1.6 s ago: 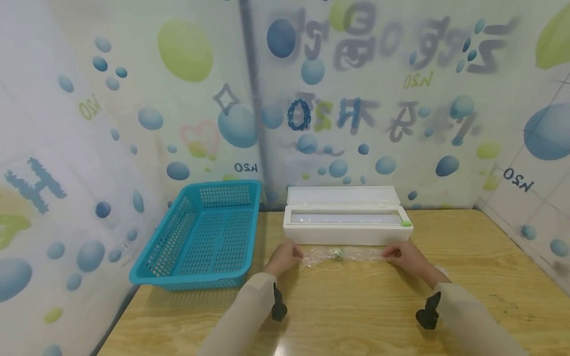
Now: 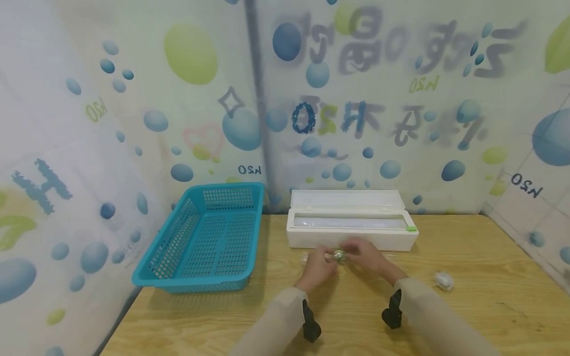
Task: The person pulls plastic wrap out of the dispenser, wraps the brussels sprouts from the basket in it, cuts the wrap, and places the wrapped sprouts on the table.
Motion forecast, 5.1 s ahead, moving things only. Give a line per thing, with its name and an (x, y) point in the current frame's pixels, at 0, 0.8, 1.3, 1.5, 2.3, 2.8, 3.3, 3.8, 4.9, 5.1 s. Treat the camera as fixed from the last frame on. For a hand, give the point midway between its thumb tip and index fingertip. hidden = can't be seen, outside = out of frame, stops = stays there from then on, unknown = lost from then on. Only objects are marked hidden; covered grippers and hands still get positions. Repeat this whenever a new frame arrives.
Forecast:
brussels sprout: (339, 256) (348, 280) (348, 289) (349, 290) (347, 287) (348, 287) (348, 289) stops
sheet of clear plastic wrap: (342, 257) (357, 299) (355, 309) (355, 309) (356, 309) (356, 306) (349, 285) (352, 275) stops
left hand: (329, 259) (340, 275) (342, 283) stops
right hand: (338, 251) (347, 279) (349, 291) (353, 296) (345, 299) (349, 300) (342, 293) (343, 280) stops

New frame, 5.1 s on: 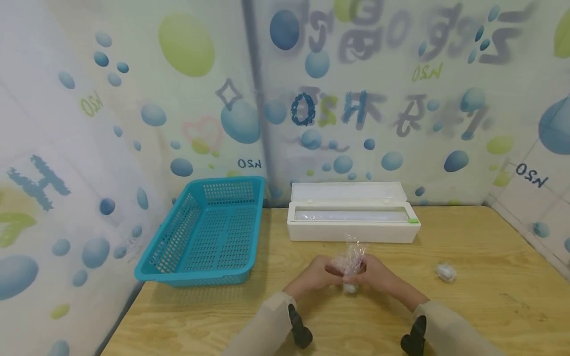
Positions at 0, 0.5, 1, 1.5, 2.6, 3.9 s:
sheet of clear plastic wrap: (352, 264) (355, 261) (352, 269) (348, 267) (346, 272) (347, 279)

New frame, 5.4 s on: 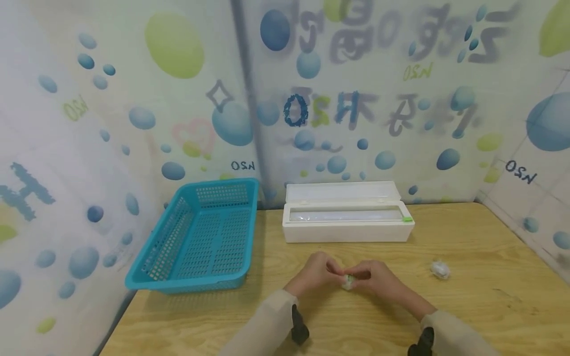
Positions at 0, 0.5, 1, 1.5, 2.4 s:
brussels sprout: (347, 282) (348, 282) (349, 283) (349, 281) (401, 276)
sheet of clear plastic wrap: (347, 282) (348, 282) (349, 283) (349, 281) (401, 276)
left hand: (340, 278) (336, 278) (339, 281) (337, 280) (389, 273)
right hand: (341, 279) (344, 277) (345, 279) (344, 279) (396, 272)

